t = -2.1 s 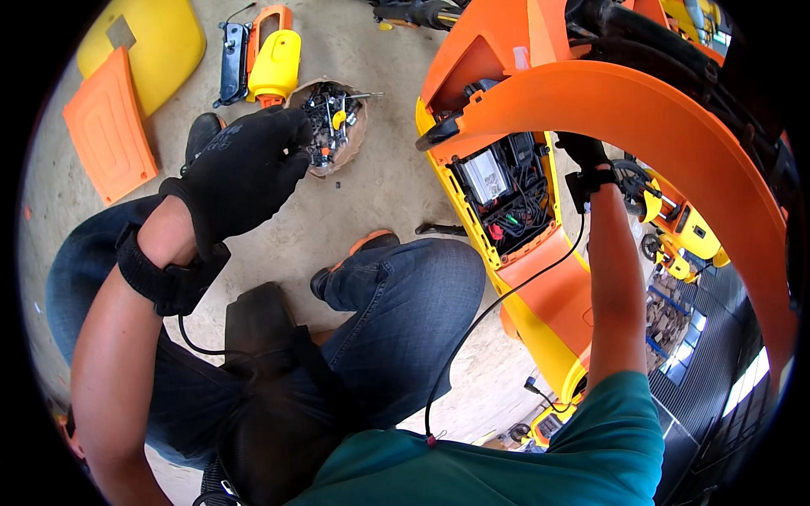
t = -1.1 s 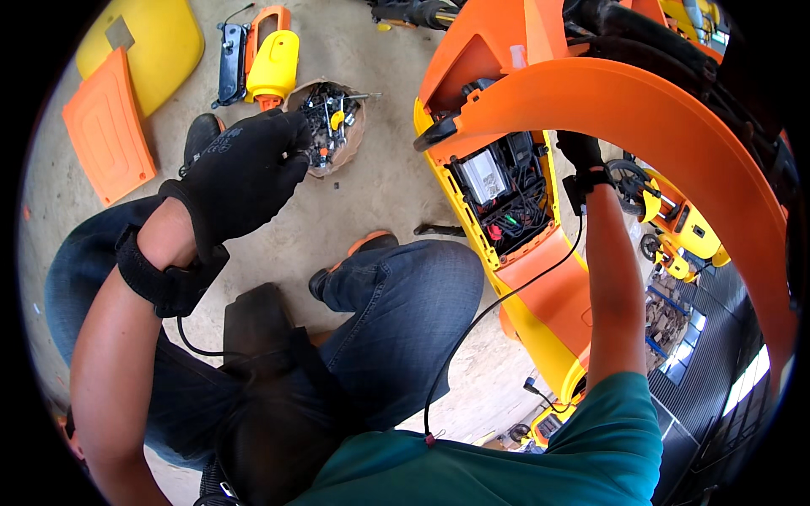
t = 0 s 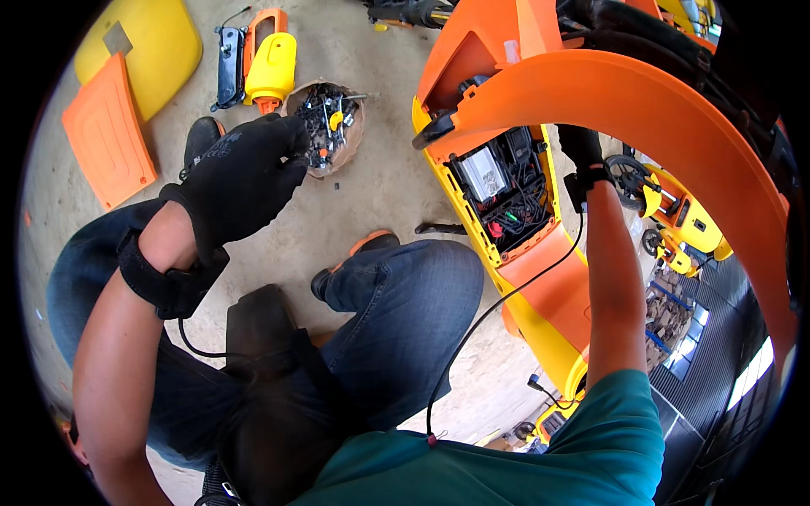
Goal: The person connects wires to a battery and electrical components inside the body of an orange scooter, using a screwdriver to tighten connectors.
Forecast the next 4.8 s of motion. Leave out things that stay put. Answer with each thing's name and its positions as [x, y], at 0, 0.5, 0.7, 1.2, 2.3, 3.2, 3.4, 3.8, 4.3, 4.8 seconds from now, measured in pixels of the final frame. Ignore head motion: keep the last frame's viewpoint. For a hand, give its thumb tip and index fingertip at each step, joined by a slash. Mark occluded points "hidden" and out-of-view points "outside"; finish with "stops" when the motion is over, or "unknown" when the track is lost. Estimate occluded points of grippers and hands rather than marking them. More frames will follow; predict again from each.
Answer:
left hand: [290, 160]/[298, 140] [287, 167]/[298, 151] [290, 165]/[298, 149] [289, 163]/[299, 146] [294, 163]/[305, 146] [294, 167]/[302, 154] [294, 162]/[302, 149] [293, 177]/[301, 162] [308, 195]/[317, 178] [337, 187]/[344, 168]
right hand: [560, 115]/[560, 100] [554, 113]/[558, 98] [553, 113]/[558, 101] [552, 111]/[556, 99] [551, 108]/[555, 95] [551, 114]/[557, 100] [551, 114]/[557, 101] [539, 113]/[552, 101] [554, 127]/[559, 129] [361, 172]/[357, 147]

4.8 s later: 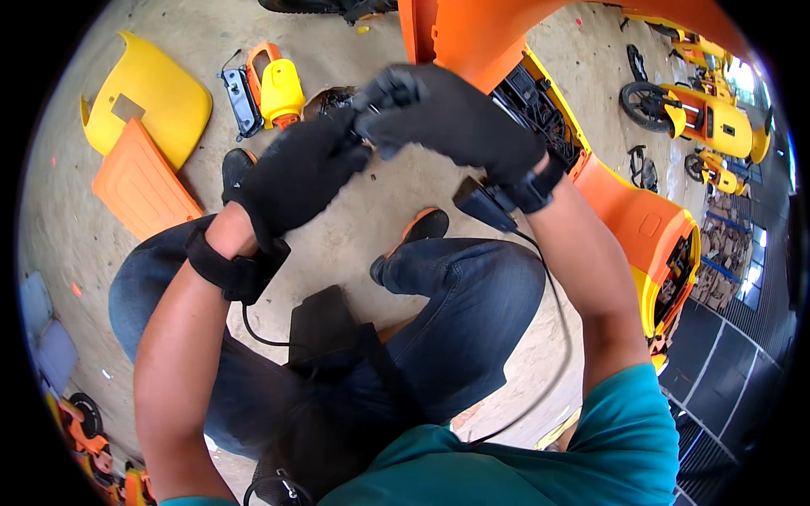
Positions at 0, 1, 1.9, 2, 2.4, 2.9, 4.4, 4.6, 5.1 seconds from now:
black cylindrical socket: [366, 124] [231, 65] [223, 85] [226, 85] [247, 81] [246, 92] [249, 86] [251, 88] [248, 96]
left hand: [358, 151]/[360, 136] [234, 84]/[240, 75] [228, 97]/[229, 97] [229, 103]/[232, 102] [248, 104]/[252, 99] [249, 116]/[251, 112] [253, 109]/[254, 106] [253, 112]/[254, 109] [252, 116]/[253, 116]
right hand: [372, 127]/[364, 113] [355, 139]/[361, 141] [330, 121]/[333, 115] [349, 127]/[352, 133] [371, 142]/[374, 140] [352, 138]/[361, 140] [376, 138]/[378, 135] [369, 144]/[377, 145] [355, 141]/[371, 134]

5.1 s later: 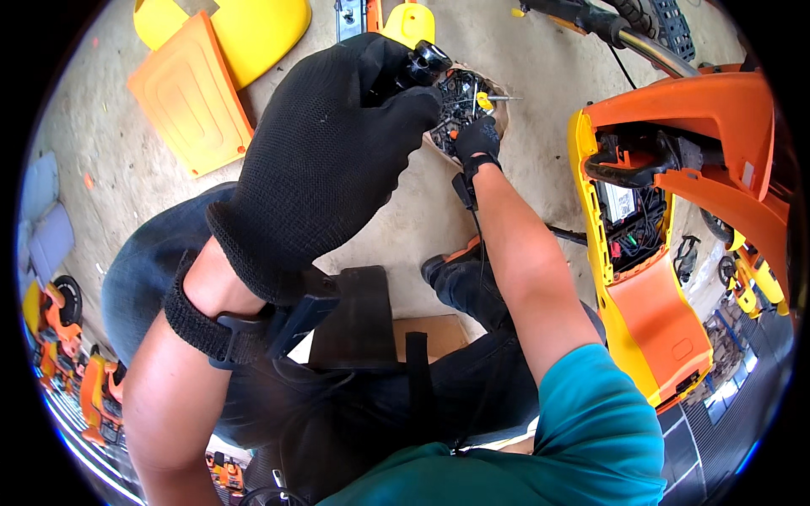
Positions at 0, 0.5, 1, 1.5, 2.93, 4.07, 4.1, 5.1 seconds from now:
black cylindrical socket: [425, 65] [433, 62] [470, 98] [556, 165] [620, 286] [609, 294] [606, 295] [575, 286]
long silver screwdriver bit: hidden hidden [478, 111] [573, 171] [641, 325] [617, 345] [615, 345] [579, 316]
small dark screw: hidden hidden hidden hidden [621, 304] [602, 316] [600, 317] [569, 305]
left hand: [426, 105]/[418, 97] [435, 106]/[426, 95] [469, 139]/[461, 123] [562, 204]/[551, 183] [615, 308]/[611, 298] [605, 318]/[597, 307] [602, 321]/[594, 309] [565, 310]/[559, 302]
right hand: [463, 125]/[481, 124] [455, 117]/[468, 113] [467, 114]/[462, 115] [560, 186]/[549, 167] [633, 329]/[664, 320] [624, 357]/[620, 353] [621, 359]/[617, 356] [585, 333]/[586, 317]

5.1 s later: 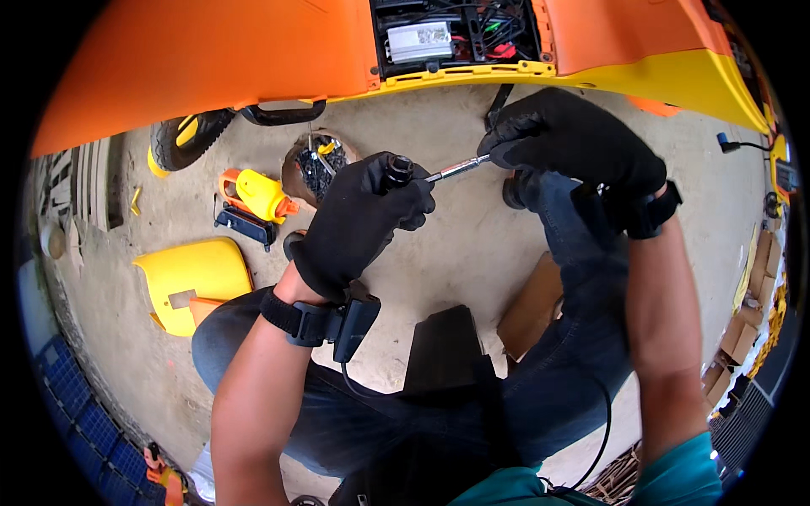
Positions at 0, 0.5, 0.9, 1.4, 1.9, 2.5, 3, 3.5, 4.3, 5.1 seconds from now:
black cylindrical socket: [399, 170] [403, 163] [395, 105] [371, 108] outside outside hidden hidden hidden hidden
long silver screwdriver bit: [473, 162] [445, 158] [450, 110] [430, 90] [455, 38] stops
small dark screw: [432, 178] [431, 168] [431, 113] hidden hidden outside stops
left hand: [425, 190]/[425, 190] [424, 172]/[428, 175] [423, 115]/[426, 117] [406, 115]/[407, 113] outside outside outside outside outside outside
right hand: [506, 160]/[494, 148] [473, 150]/[462, 141] [464, 115]/[455, 110] [447, 101]/[440, 94] [464, 48]/[461, 42] stops

